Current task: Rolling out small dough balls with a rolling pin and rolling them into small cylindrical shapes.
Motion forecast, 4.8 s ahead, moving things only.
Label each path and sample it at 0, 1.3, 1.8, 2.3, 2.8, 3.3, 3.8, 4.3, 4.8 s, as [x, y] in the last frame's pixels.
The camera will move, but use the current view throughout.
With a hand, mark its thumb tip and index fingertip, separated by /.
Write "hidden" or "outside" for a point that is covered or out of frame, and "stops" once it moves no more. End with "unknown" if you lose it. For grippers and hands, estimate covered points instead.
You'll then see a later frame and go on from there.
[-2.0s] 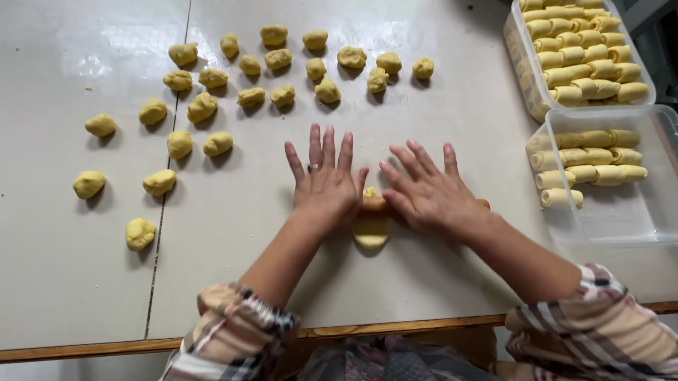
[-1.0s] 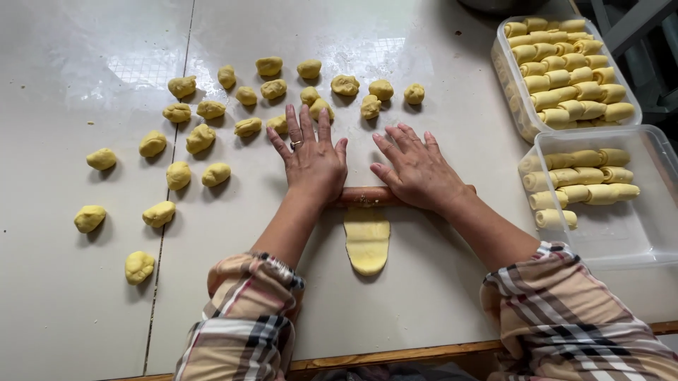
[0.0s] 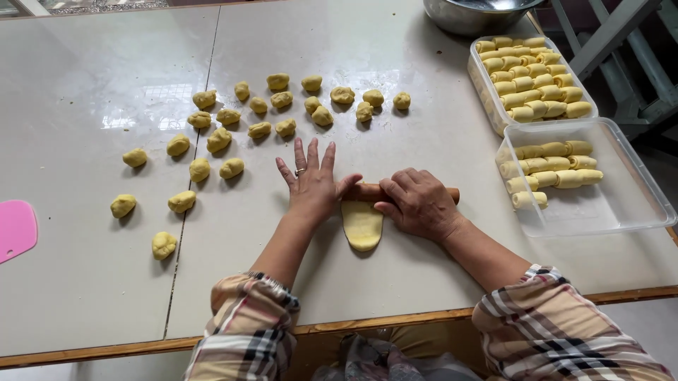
wooden rolling pin: [388, 194] [407, 215] [421, 212] [430, 214] [430, 216] [431, 218] [380, 226] [376, 231] [371, 253]
yellow dough piece: [362, 219] [369, 219] [379, 222] [360, 207] [369, 221] [372, 221] [359, 222] [361, 221] [361, 228]
left hand: [360, 175]/[332, 146] [397, 236]/[357, 186] [408, 230]/[374, 192] [423, 239]/[386, 200] [374, 220]/[371, 190] [389, 234]/[380, 198] [348, 187]/[335, 162] [340, 200]/[323, 182] [332, 237]/[322, 215]
right hand: [376, 207]/[384, 185] [396, 214]/[411, 192] [414, 206]/[425, 186] [425, 210]/[429, 188] [429, 210]/[429, 191] [431, 213]/[430, 193] [364, 236]/[360, 208] [364, 213]/[366, 190] [379, 242]/[373, 207]

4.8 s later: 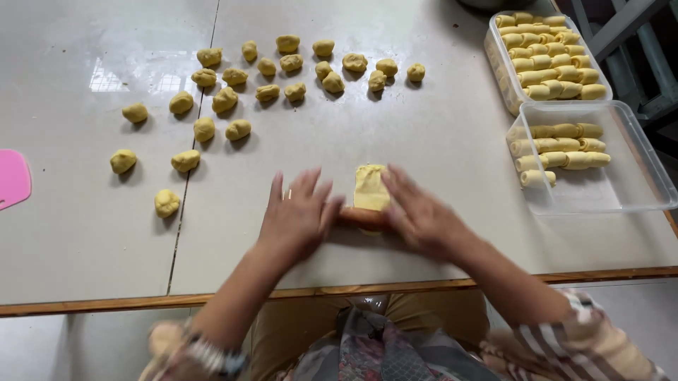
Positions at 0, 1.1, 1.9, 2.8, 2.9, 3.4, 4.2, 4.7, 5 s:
wooden rolling pin: [379, 221] [386, 212] [384, 173] [381, 148] [382, 147] [378, 185] [381, 157] [389, 130] [378, 146]
yellow dough piece: [370, 198] [372, 212] [371, 214] [369, 203] [368, 200] [368, 204] [371, 206] stops
left hand: [341, 204]/[330, 183] [368, 217]/[346, 172] [362, 146]/[343, 111] [357, 105]/[331, 72] [352, 94]/[323, 56] [355, 188]/[337, 151] [348, 120]/[327, 99] [363, 165]/[330, 144] [393, 193]/[350, 162]
right hand: [389, 210]/[383, 176] [384, 219]/[372, 194] [374, 161]/[373, 139] [378, 158]/[385, 132] [384, 158]/[392, 140] [383, 197]/[384, 163] [379, 172]/[387, 138] [393, 136]/[397, 126] [382, 158]/[386, 141]

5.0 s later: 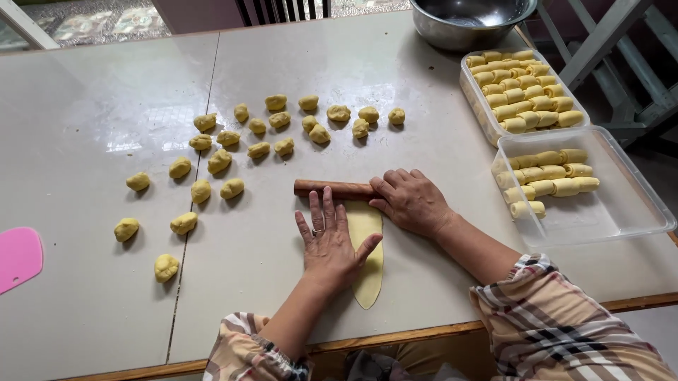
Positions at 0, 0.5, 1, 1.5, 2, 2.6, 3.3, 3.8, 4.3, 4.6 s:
wooden rolling pin: [363, 192] [369, 218] [364, 244] [365, 262] [375, 285] [376, 318] [438, 190] stops
left hand: [382, 237]/[340, 208] [347, 203]/[332, 173] [334, 211]/[321, 194] [343, 199]/[323, 179] [347, 246]/[329, 223] [330, 333]/[303, 270] [350, 206]/[344, 191] [354, 219]/[348, 199] [354, 227]/[358, 218] [356, 230]/[359, 218]
right hand: [369, 202]/[372, 185] [372, 233]/[378, 211] [355, 224]/[355, 198] [352, 216]/[356, 190] [349, 264]/[347, 232] [365, 317]/[348, 291] [402, 200]/[383, 175] [377, 210]/[361, 183] [381, 218]/[366, 203] [386, 214]/[372, 202]

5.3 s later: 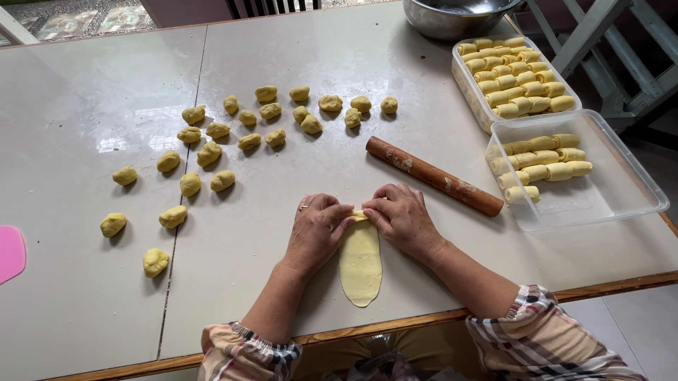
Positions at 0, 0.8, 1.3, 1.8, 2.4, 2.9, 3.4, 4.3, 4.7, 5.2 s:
yellow dough piece: [360, 255] [360, 260] [360, 265] [362, 270] [360, 278] [362, 282] [361, 287] [359, 311] [369, 252] [364, 252]
left hand: [351, 219]/[352, 210] [351, 223]/[355, 218] [350, 238]/[351, 231] [350, 253]/[350, 244] [353, 266]/[350, 244] [349, 267]/[350, 259] [350, 284]/[352, 275] [348, 317]/[349, 299] [335, 291]/[315, 235] [393, 265]/[357, 234]
right hand: [366, 210]/[367, 209] [364, 230]/[366, 222] [364, 239]/[367, 230] [370, 242]/[369, 236] [371, 263]/[370, 253] [375, 268]/[373, 255] [373, 285]/[370, 274] [368, 317]/[370, 300] [370, 258]/[379, 252] [437, 197]/[442, 169]

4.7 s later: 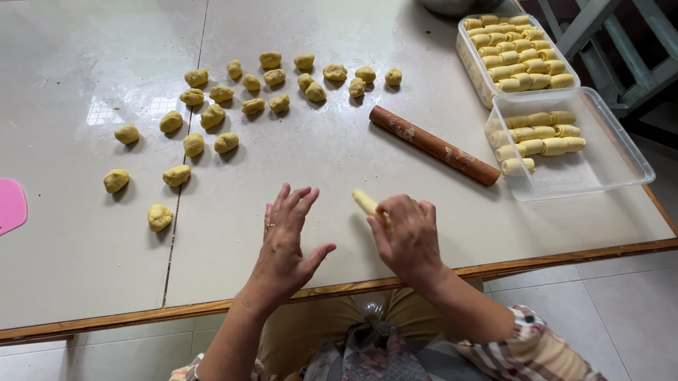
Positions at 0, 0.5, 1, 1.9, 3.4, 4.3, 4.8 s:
wooden rolling pin: [433, 145] [434, 145] [415, 162] [394, 182] [440, 183] [408, 193] [405, 181]
left hand: [336, 247]/[318, 191] [391, 228]/[357, 199] [379, 183]/[354, 144] [409, 202]/[395, 153] [375, 228]/[360, 195] [350, 176]/[330, 157] [350, 174]/[328, 154]
right hand: [370, 219]/[378, 213] [435, 167]/[441, 140] [432, 199]/[437, 158] [393, 247]/[415, 193] [422, 191]/[415, 145] [364, 188]/[360, 171] [374, 194]/[368, 163]

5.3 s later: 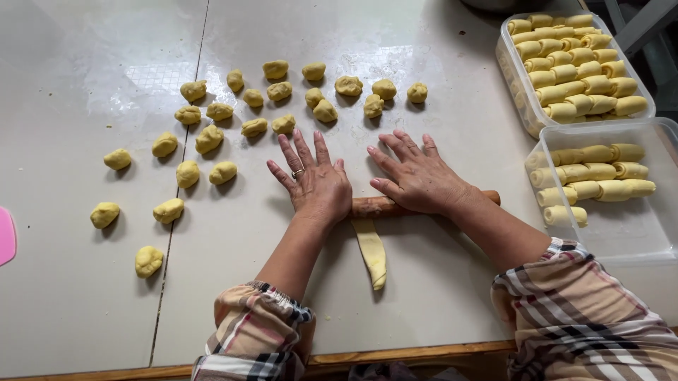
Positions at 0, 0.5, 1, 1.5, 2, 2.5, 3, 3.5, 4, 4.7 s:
wooden rolling pin: [417, 204] [416, 195] [414, 262] [416, 277] [425, 318] [425, 306] [412, 241] [399, 208] [396, 192] [407, 214]
yellow dough piece: [370, 242] [369, 243] [368, 244] [370, 256] [370, 276] [371, 295] [376, 270] [374, 264] stops
left hand: [342, 162]/[316, 137] [331, 139]/[301, 112] [370, 214]/[352, 187] [364, 228]/[342, 202] [388, 347]/[359, 282] [362, 357]/[336, 279] [378, 245]/[344, 205] [348, 157]/[317, 133] [349, 127]/[315, 94] [364, 177]/[336, 143]
right hand: [368, 181]/[373, 153] [378, 202]/[390, 184] [369, 276]/[371, 227] [387, 250]/[381, 220] [391, 357]/[387, 303] [413, 319]/[400, 288] [385, 234]/[384, 202] [377, 162]/[375, 126] [374, 119]/[367, 114] [385, 153]/[384, 151]

